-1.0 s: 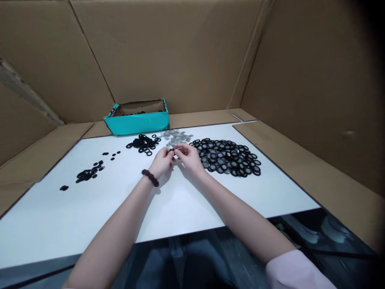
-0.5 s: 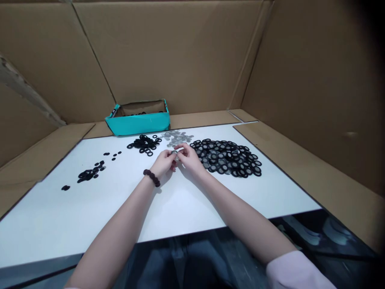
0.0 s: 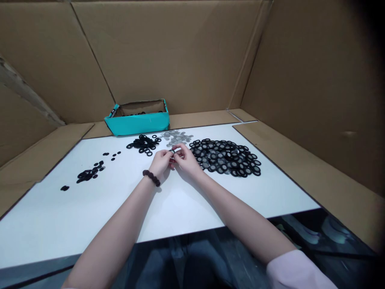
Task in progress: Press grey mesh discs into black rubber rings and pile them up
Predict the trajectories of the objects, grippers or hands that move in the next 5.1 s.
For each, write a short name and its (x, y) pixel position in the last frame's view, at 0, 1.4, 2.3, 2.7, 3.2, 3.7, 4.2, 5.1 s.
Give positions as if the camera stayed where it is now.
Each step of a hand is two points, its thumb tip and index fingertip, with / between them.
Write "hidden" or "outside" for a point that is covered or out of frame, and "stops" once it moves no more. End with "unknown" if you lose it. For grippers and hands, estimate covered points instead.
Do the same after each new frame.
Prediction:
black rubber ring with mesh disc: (172, 153) (179, 153) (178, 157) (183, 153) hidden hidden hidden hidden
black rubber ring: hidden hidden hidden hidden hidden (137, 147) (163, 144) (152, 143)
left hand: (174, 153)/(174, 155) (182, 159)/(179, 149) (180, 161)/(179, 153) (172, 156)/(179, 149) (142, 149)/(139, 149) (138, 149)/(138, 149) (162, 147)/(166, 145) (151, 145)/(154, 142)
right hand: (175, 156)/(173, 150) (179, 155)/(180, 147) (179, 159)/(178, 150) (184, 155)/(184, 145) (206, 145)/(203, 144) (193, 144)/(191, 143) (182, 151)/(181, 148) (178, 138)/(176, 139)

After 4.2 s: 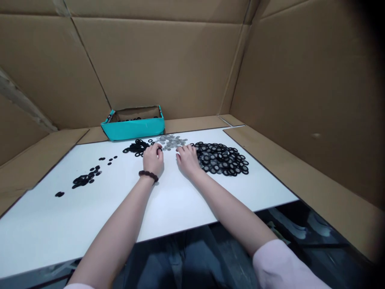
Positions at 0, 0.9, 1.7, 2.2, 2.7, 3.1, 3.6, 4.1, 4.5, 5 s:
black rubber ring: (159, 149) (148, 148) (158, 147) (158, 149) (162, 152) (161, 155) (162, 157) (163, 156) (160, 156) (158, 157)
grey mesh disc: hidden hidden (166, 143) (162, 151) (163, 153) (162, 155) (163, 157) (163, 156) (160, 156) (158, 157)
left hand: (158, 151)/(162, 149) (147, 150)/(150, 147) (155, 148)/(161, 146) (156, 148)/(159, 146) (161, 151)/(163, 150) (164, 153)/(164, 153) (162, 156)/(165, 155) (164, 157)/(165, 156) (160, 156)/(161, 157) (158, 155)/(159, 156)
right hand: (178, 154)/(176, 152) (174, 142)/(172, 144) (168, 144)/(164, 142) (162, 152)/(162, 150) (162, 156)/(162, 154) (162, 157)/(161, 158) (163, 159)/(162, 161) (163, 159)/(163, 162) (162, 155)/(162, 157) (158, 158)/(158, 159)

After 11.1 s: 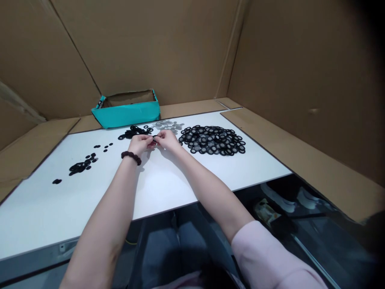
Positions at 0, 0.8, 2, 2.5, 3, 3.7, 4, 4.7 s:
left hand: (153, 139)/(155, 139) (154, 138)/(155, 139) (160, 144)/(160, 135) (160, 144)/(158, 137) (163, 146)/(164, 140) (119, 140)/(120, 139) (122, 139)/(123, 139) (129, 129)/(126, 127)
right hand: (156, 138)/(158, 140) (155, 139)/(157, 138) (157, 140)/(158, 139) (157, 141)/(159, 140) (156, 143)/(158, 141) (197, 124)/(194, 125) (207, 130)/(205, 131) (202, 124)/(201, 124)

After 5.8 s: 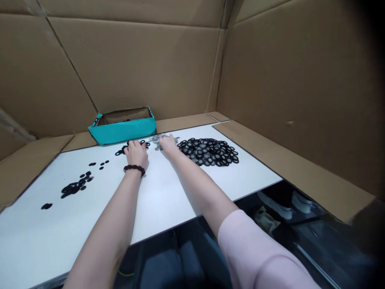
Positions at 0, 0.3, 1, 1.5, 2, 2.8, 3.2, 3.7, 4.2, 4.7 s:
black rubber ring: hidden hidden (145, 145) (156, 148) (161, 151) (162, 154) (162, 153) (162, 153) (161, 154) (158, 153)
grey mesh disc: hidden hidden (165, 137) (162, 148) (162, 151) (162, 154) (162, 153) (162, 153) (161, 154) (158, 153)
left hand: (144, 144)/(139, 144) (144, 144)/(140, 144) (145, 145)/(146, 141) (155, 147)/(156, 145) (164, 151)/(161, 152) (165, 154)/(160, 157) (163, 152)/(161, 155) (161, 153)/(164, 150) (163, 153)/(160, 155) (159, 150)/(158, 153)
right hand: (163, 141)/(161, 142) (164, 138)/(163, 140) (166, 139)/(163, 137) (159, 151)/(160, 149) (160, 154)/(162, 155) (163, 155)/(165, 156) (162, 151)/(163, 153) (162, 155)/(163, 155) (160, 155)/(162, 155) (159, 152)/(160, 153)

